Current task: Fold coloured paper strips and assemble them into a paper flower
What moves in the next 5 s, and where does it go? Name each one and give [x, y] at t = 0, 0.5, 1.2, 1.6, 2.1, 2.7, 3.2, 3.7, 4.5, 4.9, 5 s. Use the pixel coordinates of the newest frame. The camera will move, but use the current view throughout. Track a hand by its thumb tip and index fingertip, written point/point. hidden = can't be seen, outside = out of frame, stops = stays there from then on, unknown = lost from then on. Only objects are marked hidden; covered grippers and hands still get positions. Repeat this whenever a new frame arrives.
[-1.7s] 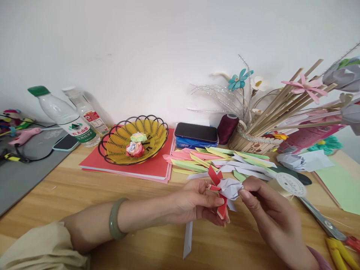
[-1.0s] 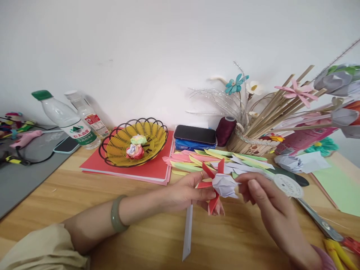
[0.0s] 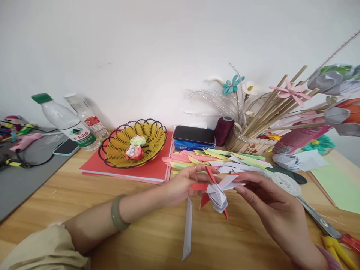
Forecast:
red and white paper flower: [217, 194] [211, 194] [214, 202] [216, 204] [215, 204] [216, 208] [213, 204] [212, 203] [211, 205] stops
left hand: [210, 186]/[214, 174] [215, 188]/[218, 184] [220, 199]/[215, 196] [222, 202]/[212, 197] [223, 202]/[212, 195] [225, 204]/[214, 190] [221, 195]/[211, 187] [219, 191]/[211, 184] [218, 194]/[213, 184] stops
right hand: [236, 187]/[233, 180] [229, 190]/[228, 195] [220, 193]/[219, 190] [219, 193]/[221, 196] [219, 194]/[220, 192] [221, 191]/[225, 197] [218, 186]/[221, 192] [217, 186]/[220, 192] [217, 189]/[221, 194] [215, 190]/[217, 190] [215, 190]/[216, 190]

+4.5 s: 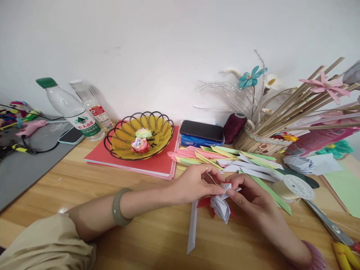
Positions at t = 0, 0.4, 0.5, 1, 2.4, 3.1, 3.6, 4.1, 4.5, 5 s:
red and white paper flower: [220, 204] [220, 204] [220, 204] [220, 207] [219, 214] [219, 211] [218, 208] [218, 209] [218, 211] [217, 213]
left hand: [230, 193]/[223, 183] [229, 194]/[220, 185] [229, 194]/[221, 184] [229, 197]/[221, 186] [226, 200]/[219, 194] [218, 201]/[218, 197] [218, 197]/[215, 192] [218, 198]/[217, 195] [219, 200]/[218, 198] [216, 203]/[214, 197]
right hand: [228, 188]/[232, 193] [225, 189]/[226, 189] [225, 188]/[225, 189] [225, 190]/[228, 192] [221, 195]/[225, 197] [220, 191]/[224, 196] [218, 191]/[220, 197] [218, 197]/[220, 200] [217, 196]/[219, 201] [219, 199]/[220, 206]

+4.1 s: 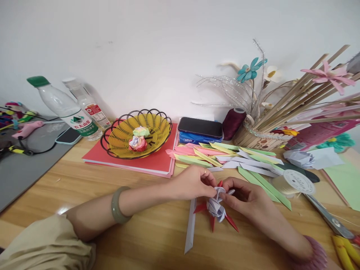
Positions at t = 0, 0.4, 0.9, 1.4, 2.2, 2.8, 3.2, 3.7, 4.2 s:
red and white paper flower: [217, 206] [217, 208] [217, 210] [224, 198] [224, 195] [225, 195] [224, 195] [225, 197] [227, 194]
left hand: [217, 195]/[216, 192] [218, 197]/[217, 194] [215, 200]/[214, 194] [225, 188]/[224, 182] [228, 183]/[223, 179] [228, 179]/[221, 176] [229, 180]/[222, 177] [229, 182]/[222, 179] [226, 172]/[219, 170]
right hand: [217, 193]/[219, 197] [216, 193]/[219, 197] [218, 195]/[219, 203] [236, 191]/[230, 188] [246, 195]/[233, 193] [249, 195]/[235, 193] [246, 194]/[239, 192] [247, 197]/[238, 199] [256, 196]/[251, 198]

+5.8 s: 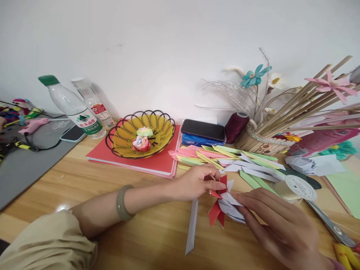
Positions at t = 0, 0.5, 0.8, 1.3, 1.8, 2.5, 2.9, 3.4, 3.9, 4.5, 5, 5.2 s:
red and white paper flower: [226, 202] [223, 192] [226, 180] [224, 192] [225, 200] [226, 203] [227, 203] [230, 198] stops
left hand: [229, 187]/[222, 189] [230, 179]/[220, 178] [222, 175]/[214, 169] [222, 183]/[219, 181] [215, 192]/[218, 192] [230, 198]/[223, 186] [231, 196]/[227, 189] [231, 196]/[233, 196] [233, 200]/[232, 198] [230, 196]/[233, 197] stops
right hand: [245, 204]/[235, 199] [252, 203]/[241, 197] [239, 197]/[238, 183] [239, 206]/[236, 197] [233, 193]/[228, 188] [228, 190]/[224, 188] [235, 197]/[231, 190] [239, 202]/[236, 196] [240, 205]/[236, 206] [240, 205]/[236, 205] [242, 207]/[238, 209] [242, 206]/[237, 208]

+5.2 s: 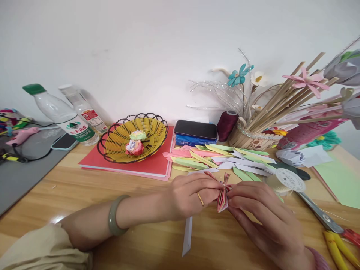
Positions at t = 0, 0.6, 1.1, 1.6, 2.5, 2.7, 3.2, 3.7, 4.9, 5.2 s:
red and white paper flower: [223, 195] [223, 196] [226, 203] [221, 198] [218, 197] [217, 197] [217, 196] [217, 201] [221, 205] [215, 202]
left hand: [221, 194]/[223, 195] [219, 193]/[222, 196] [228, 196]/[219, 191] [226, 196]/[222, 192] [225, 194]/[226, 195] [224, 196]/[219, 196] [219, 190]/[219, 188] [219, 194]/[218, 188] [211, 191]/[215, 198] [215, 184]/[220, 172]
right hand: [233, 202]/[228, 205] [235, 204]/[228, 208] [227, 196]/[230, 196] [229, 197]/[228, 201] [229, 196]/[228, 201] [228, 197]/[226, 201] [225, 190]/[228, 192] [222, 191]/[222, 190] [224, 194]/[223, 195] [227, 199]/[221, 198]

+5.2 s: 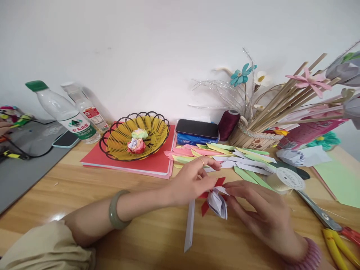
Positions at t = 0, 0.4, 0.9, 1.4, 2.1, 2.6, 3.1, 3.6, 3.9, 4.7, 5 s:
red and white paper flower: [217, 200] [220, 197] [226, 181] [227, 180] [226, 185] [227, 187] [230, 187] [223, 190] [211, 194] [221, 188] [223, 173]
left hand: [217, 182]/[223, 171] [215, 182]/[224, 178] [220, 188]/[222, 194] [220, 190]/[223, 195] [217, 193]/[224, 202] [218, 196]/[223, 206] [221, 197]/[221, 203] [218, 172]/[214, 167] [218, 174]/[209, 169] [215, 191]/[234, 164] [219, 193]/[243, 181]
right hand: [229, 197]/[223, 196] [230, 190]/[229, 189] [232, 195]/[235, 193] [236, 190]/[234, 189] [237, 189]/[234, 189] [239, 188]/[236, 191] [245, 187]/[240, 185] [242, 187]/[229, 176] [226, 199]/[217, 187] [232, 188]/[227, 186] [233, 190]/[234, 200]

